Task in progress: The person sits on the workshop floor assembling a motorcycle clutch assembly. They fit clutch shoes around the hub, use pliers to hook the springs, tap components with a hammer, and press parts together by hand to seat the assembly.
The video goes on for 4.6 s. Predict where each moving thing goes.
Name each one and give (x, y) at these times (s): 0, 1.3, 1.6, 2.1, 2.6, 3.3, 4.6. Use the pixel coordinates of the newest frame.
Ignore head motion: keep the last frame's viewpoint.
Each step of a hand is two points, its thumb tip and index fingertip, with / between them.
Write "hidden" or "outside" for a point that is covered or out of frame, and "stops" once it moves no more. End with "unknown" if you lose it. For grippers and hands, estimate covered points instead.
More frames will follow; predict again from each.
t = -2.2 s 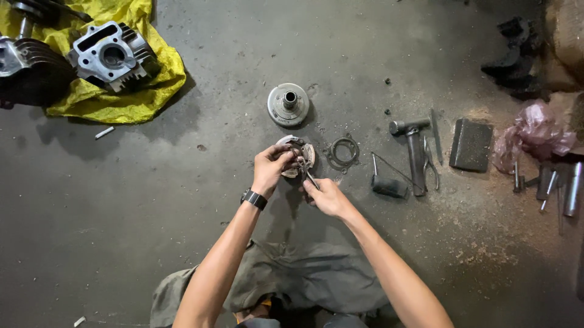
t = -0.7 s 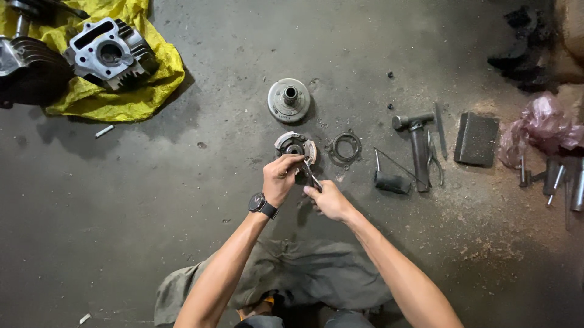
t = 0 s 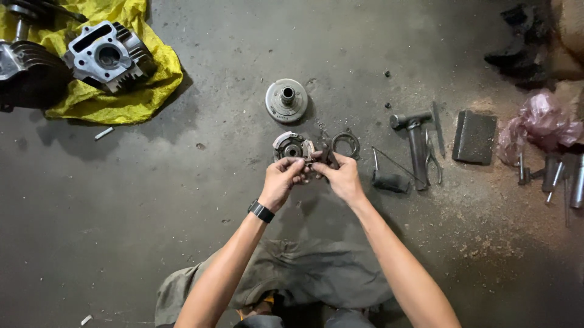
round clutch shoe assembly: (294, 153) (294, 153) (293, 152) (296, 156) (296, 155) (295, 153) (306, 169)
metal pliers: (329, 159) (323, 155) (313, 141) (331, 182) (336, 171) (314, 163) (386, 128)
thin metal hook rod: (398, 165) (398, 165) (398, 165) (398, 165) (398, 165) (398, 165) (377, 164)
left hand: (300, 162)/(305, 161) (300, 177)/(299, 169) (276, 180)/(275, 177) (288, 160)/(286, 152) (301, 172)/(302, 162) (301, 172)/(302, 161) (304, 193)/(301, 146)
right hand: (315, 165)/(313, 155) (314, 164)/(311, 161) (311, 147)/(310, 141) (332, 188)/(331, 180) (326, 164)/(327, 161) (305, 153)/(307, 152) (356, 171)/(357, 167)

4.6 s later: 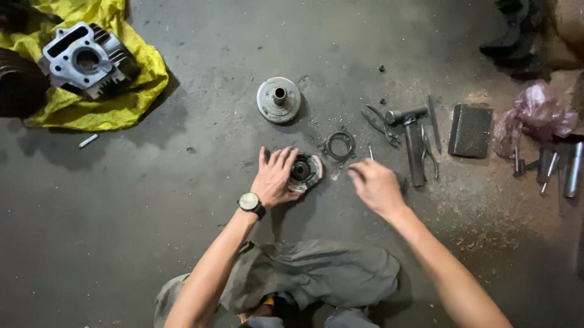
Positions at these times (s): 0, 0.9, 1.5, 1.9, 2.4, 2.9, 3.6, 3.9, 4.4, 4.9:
thin metal hook rod: (373, 165) (308, 181) (301, 188) (303, 186) (295, 170) (334, 153) (313, 174) (310, 178) (310, 184) (301, 187)
left hand: (300, 195)/(294, 148) (291, 180)/(282, 153) (288, 178)/(285, 156) (289, 176)/(286, 157) (287, 173)/(284, 161) (302, 194)/(304, 154) (295, 188)/(282, 172) (293, 184)/(280, 160) (294, 180)/(285, 158) (291, 179)/(287, 159)
right hand: (352, 173)/(352, 168) (318, 185)/(318, 183) (304, 194)/(302, 195) (308, 190)/(308, 189) (307, 178)/(309, 179) (335, 165)/(353, 166) (323, 176)/(330, 176) (317, 180)/(322, 178) (318, 188)/(315, 186) (308, 197)/(303, 183)

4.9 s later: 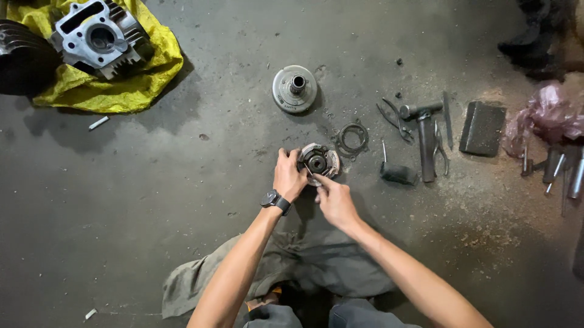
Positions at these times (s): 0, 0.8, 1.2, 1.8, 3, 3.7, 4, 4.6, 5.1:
thin metal hook rod: (313, 178) (315, 171) (332, 162) (359, 147) (320, 176) (321, 180) (322, 176) (313, 180) (312, 181)
left hand: (302, 169)/(299, 148) (302, 165)/(298, 153) (305, 165)/(297, 154) (315, 190)/(327, 147) (306, 180)/(297, 165) (305, 171)/(298, 147) (305, 171)/(299, 147) (303, 169)/(300, 153) (301, 169)/(300, 155)
right hand: (320, 188)/(315, 173) (324, 177)/(317, 171) (318, 157)/(316, 151) (360, 156)/(372, 154) (329, 180)/(327, 182) (327, 187)/(327, 183) (330, 181)/(329, 177) (317, 185)/(314, 181) (313, 185)/(312, 185)

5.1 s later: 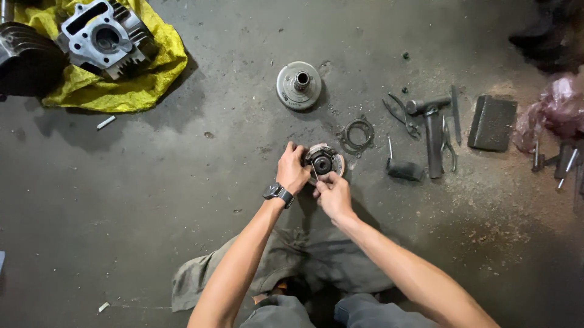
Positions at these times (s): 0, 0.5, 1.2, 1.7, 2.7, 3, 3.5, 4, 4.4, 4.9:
round clutch shoe assembly: (324, 164) (321, 164) (309, 154) (309, 151) (312, 151) (311, 153) (314, 153) (307, 144) stops
metal pliers: (402, 116) (402, 116) (402, 116) (396, 117) (354, 160) (344, 154) (337, 160) (334, 149) (332, 147) (358, 141)
thin metal hook rod: (317, 178) (323, 171) (363, 183) stops
left hand: (305, 166)/(304, 152) (310, 165)/(306, 152) (297, 145)/(295, 136) (313, 166)/(290, 133) (324, 167)/(311, 132) (325, 168)/(310, 133) (324, 172)/(315, 136) (321, 158)/(298, 122) (322, 163)/(302, 125) (299, 171)/(309, 128)
right hand: (318, 182)/(316, 181) (331, 172)/(328, 169) (366, 184)/(372, 184) (389, 136)/(404, 130) (351, 155)/(346, 150) (344, 149)/(339, 144) (333, 149)/(331, 146) (335, 139)/(331, 135) (330, 142)/(327, 138) (354, 133)/(349, 130)

